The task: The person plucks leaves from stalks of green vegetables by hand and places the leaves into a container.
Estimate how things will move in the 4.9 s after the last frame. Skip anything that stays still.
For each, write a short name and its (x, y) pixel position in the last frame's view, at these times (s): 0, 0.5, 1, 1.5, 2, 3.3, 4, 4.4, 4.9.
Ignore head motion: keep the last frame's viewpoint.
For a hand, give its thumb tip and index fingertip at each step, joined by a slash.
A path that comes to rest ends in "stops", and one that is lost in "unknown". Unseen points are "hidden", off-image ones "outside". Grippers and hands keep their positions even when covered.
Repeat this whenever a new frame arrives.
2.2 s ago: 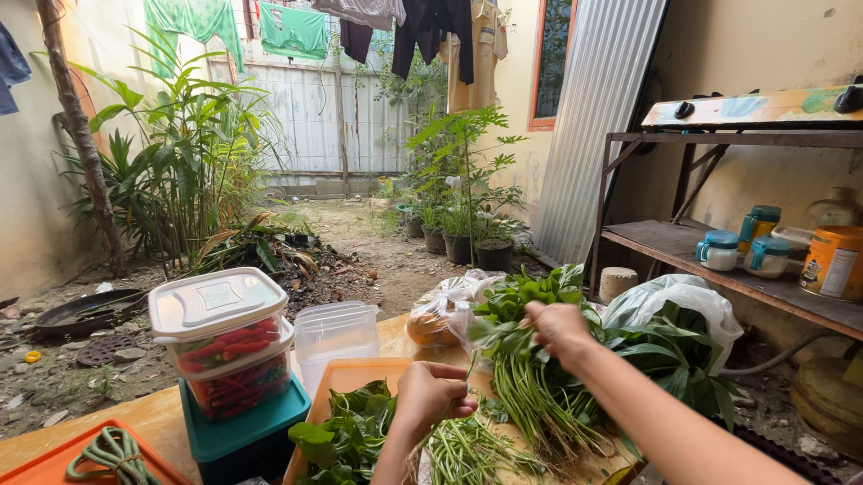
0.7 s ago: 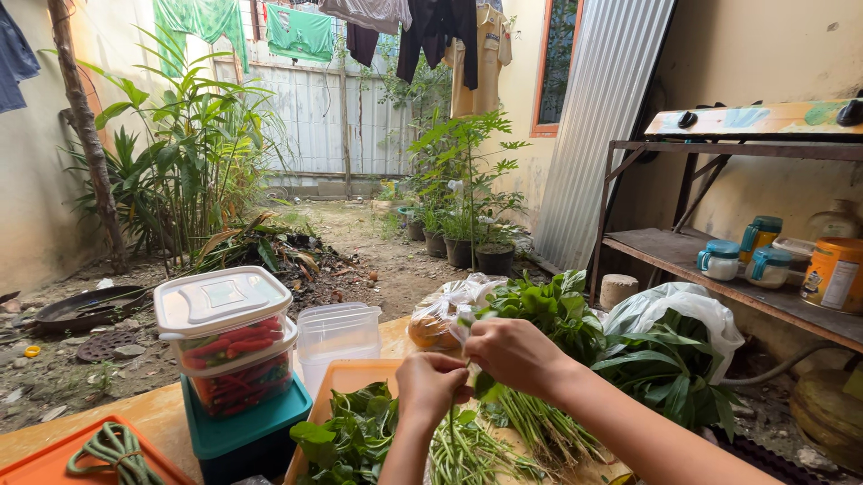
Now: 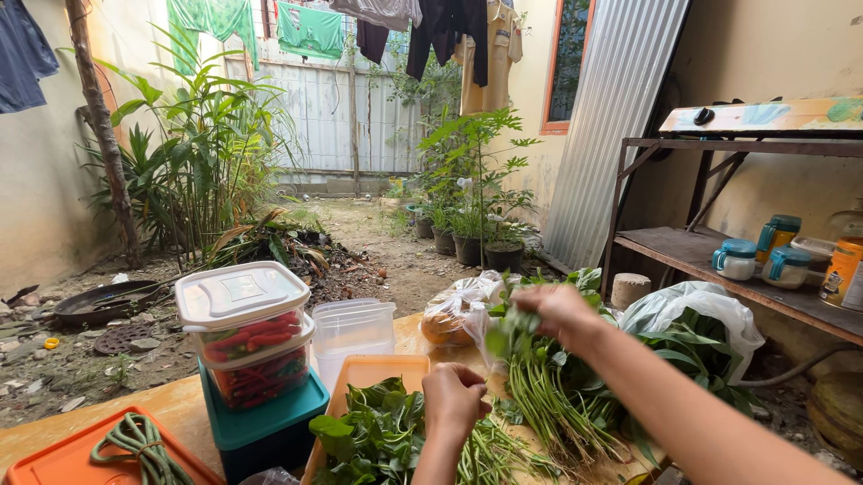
leafy green stalk: (510, 334) (388, 351) hidden hidden hidden hidden hidden hidden hidden
leafy green stalk: hidden hidden hidden hidden (544, 365) (470, 378) (457, 350) hidden hidden
left hand: (485, 383)/(487, 381) (335, 375)/(338, 378) (383, 430)/(384, 423) (523, 389)/(521, 381) (531, 359)/(533, 370) (466, 366)/(449, 341) (442, 383)/(432, 371) (477, 381)/(479, 382) (517, 353)/(515, 354)
right hand: (516, 296)/(512, 299) (405, 312)/(403, 318) (391, 383)/(386, 382) (588, 393)/(585, 391) (567, 366)/(568, 370) (486, 376)/(484, 367) (471, 322)/(468, 337) (474, 334)/(475, 327) (545, 371)/(547, 362)

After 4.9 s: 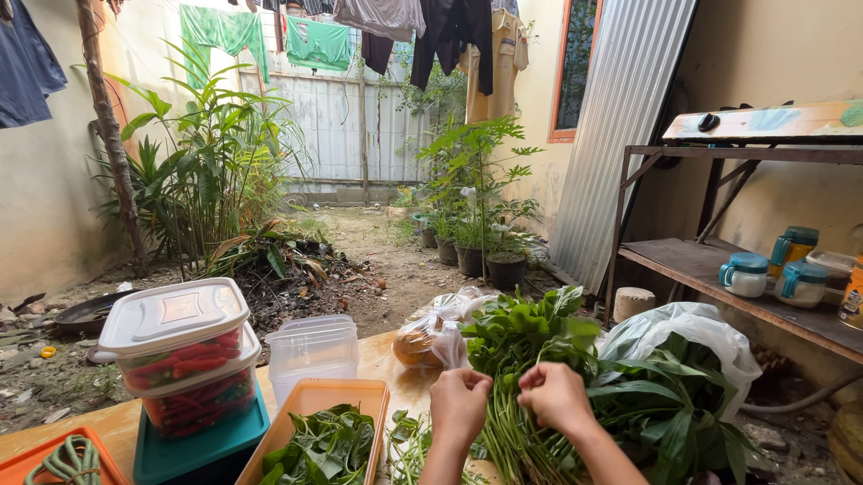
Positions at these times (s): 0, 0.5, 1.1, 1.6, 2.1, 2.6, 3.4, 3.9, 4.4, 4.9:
leafy green stalk: (504, 385) (452, 383) (446, 412) (451, 413) (438, 349) hidden hidden hidden hidden hidden
leafy green stalk: hidden hidden hidden hidden hidden hidden (540, 393) (494, 388) (457, 395) (459, 380)
left hand: (485, 378)/(485, 378) (446, 375)/(447, 374) (439, 387)/(441, 386) (446, 383)/(443, 386) (431, 416)/(434, 411) (438, 405)/(433, 389) (514, 416)/(505, 414) (463, 391)/(466, 392) (451, 376)/(450, 380) (442, 390)/(443, 396)
right hand: (519, 397)/(522, 386) (473, 381)/(464, 382) (449, 385)/(453, 380) (455, 376)/(449, 380) (461, 300)/(452, 297) (460, 342)/(461, 335) (537, 409)/(537, 402) (519, 390)/(534, 392) (462, 384)/(473, 380) (462, 352)/(457, 369)

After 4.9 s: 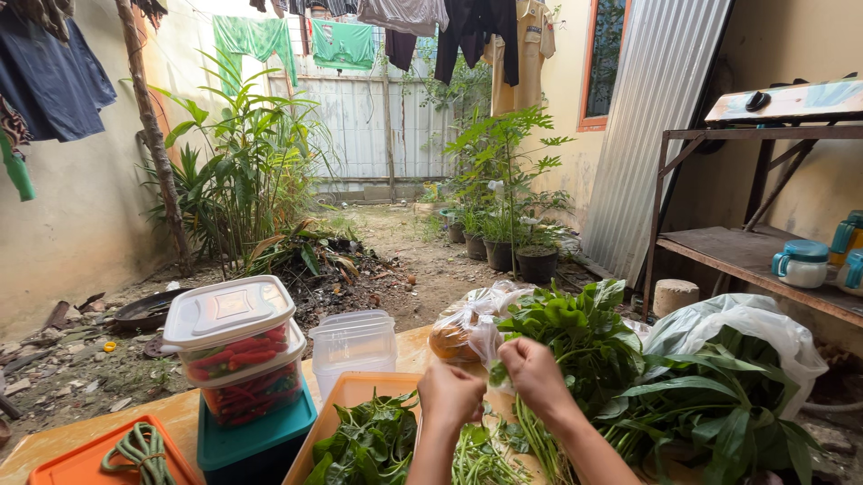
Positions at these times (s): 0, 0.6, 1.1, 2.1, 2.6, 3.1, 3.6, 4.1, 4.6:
leafy green stalk: hidden hidden (549, 388) (542, 372) (462, 340) hidden hidden hidden hidden
leafy green stalk: hidden hidden hidden hidden hidden (529, 374) (509, 403) (494, 365) (495, 384)
left hand: (479, 384)/(479, 390) (501, 398)/(498, 400) (537, 399)/(532, 399) (532, 380)/(523, 370) (492, 404)/(494, 398) (507, 387)/(519, 381) (510, 371)/(508, 370) (479, 372)/(482, 375) (485, 371)/(488, 374)
right hand: (498, 346)/(493, 363) (499, 363)/(492, 355) (563, 400)/(564, 388) (549, 348)/(544, 355) (468, 319)/(462, 318) (536, 375)/(553, 381) (512, 401)/(519, 404) (516, 348)/(514, 344) (508, 375)/(509, 373)

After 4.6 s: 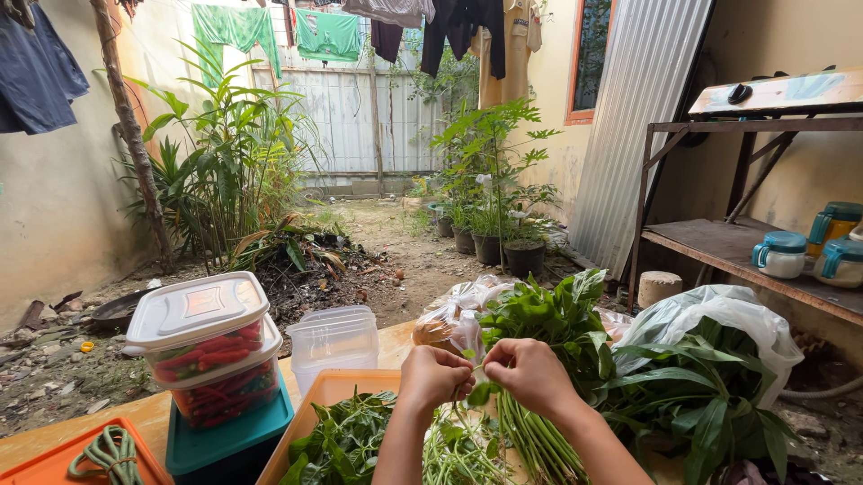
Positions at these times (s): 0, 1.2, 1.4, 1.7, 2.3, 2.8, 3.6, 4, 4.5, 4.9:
leafy green stalk: hidden hidden (515, 382) (515, 373) (482, 377) (482, 357) hidden hidden hidden hidden
leafy green stalk: hidden hidden hidden hidden hidden hidden hidden (546, 348) (493, 351) (486, 376)
left hand: (468, 367)/(470, 370) (497, 394)/(498, 393) (515, 403)/(503, 401) (502, 384)/(501, 384) (471, 363)/(470, 360) (461, 374)/(462, 376) (532, 380)/(529, 358) (500, 360)/(508, 367) (463, 353)/(463, 358) (437, 357)/(442, 366)
right hand: (490, 371)/(492, 368) (525, 380)/(516, 377) (527, 382)/(523, 377) (527, 372)/(525, 370) (488, 368)/(493, 364) (488, 329)/(483, 331) (566, 334)/(558, 327) (586, 350)/(576, 340) (518, 354)/(512, 348) (497, 364)/(499, 358)

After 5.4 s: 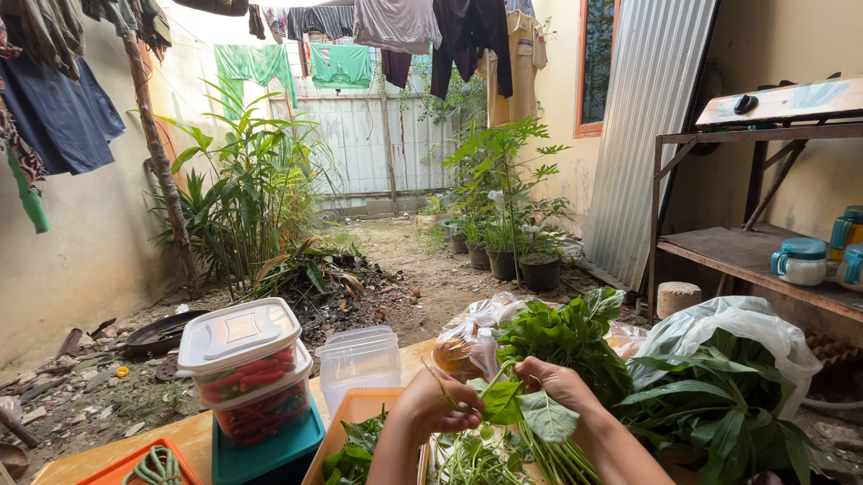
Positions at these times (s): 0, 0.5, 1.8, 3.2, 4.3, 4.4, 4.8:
leafy green stalk: (512, 397) (487, 380) (488, 383) (503, 385) hidden hidden hidden
left hand: (478, 403)/(479, 396) (465, 414)/(464, 422) (483, 411)/(488, 416) (485, 397)/(490, 401) (375, 418)/(381, 413) (385, 438)/(375, 444) (403, 394)/(386, 398)
right hand: (520, 361)/(510, 371) (596, 331)/(599, 340) (497, 342)/(489, 349) (509, 356)/(504, 361) outside outside (457, 402)/(455, 399)

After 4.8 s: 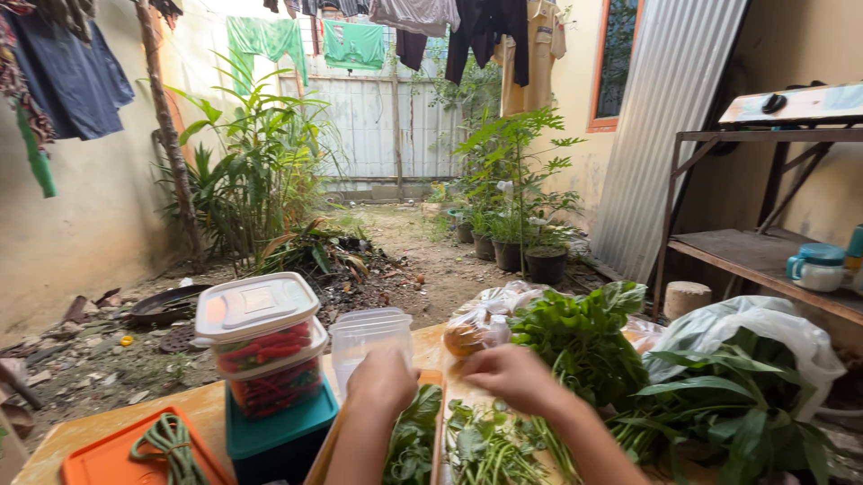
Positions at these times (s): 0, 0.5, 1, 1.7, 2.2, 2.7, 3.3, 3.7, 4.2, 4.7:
bunch of leafy green stalks: (580, 361) (574, 361) (565, 364) (568, 374) (567, 368) (567, 368) (567, 368) (567, 368) (560, 374) (554, 364)
leafy green stalk: hidden hidden hidden (517, 363) (501, 373) (504, 364) (394, 376) hidden hidden hidden
left hand: (417, 374)/(398, 377) (548, 373)/(549, 375) (524, 396)/(520, 389) (500, 380)/(498, 370) (500, 365)/(494, 357) (500, 355)/(493, 351) (487, 394)/(486, 381) (522, 396)/(517, 385) (507, 372)/(512, 373) (524, 329)/(524, 334)
right hand: (472, 385)/(469, 382) (571, 388)/(574, 385) (552, 418)/(538, 399) (551, 364)/(566, 336) (512, 368)/(511, 363) (517, 358)/(512, 360) (424, 345)/(418, 343) (490, 338)/(483, 335) (571, 347)/(557, 334) (528, 367)/(587, 307)

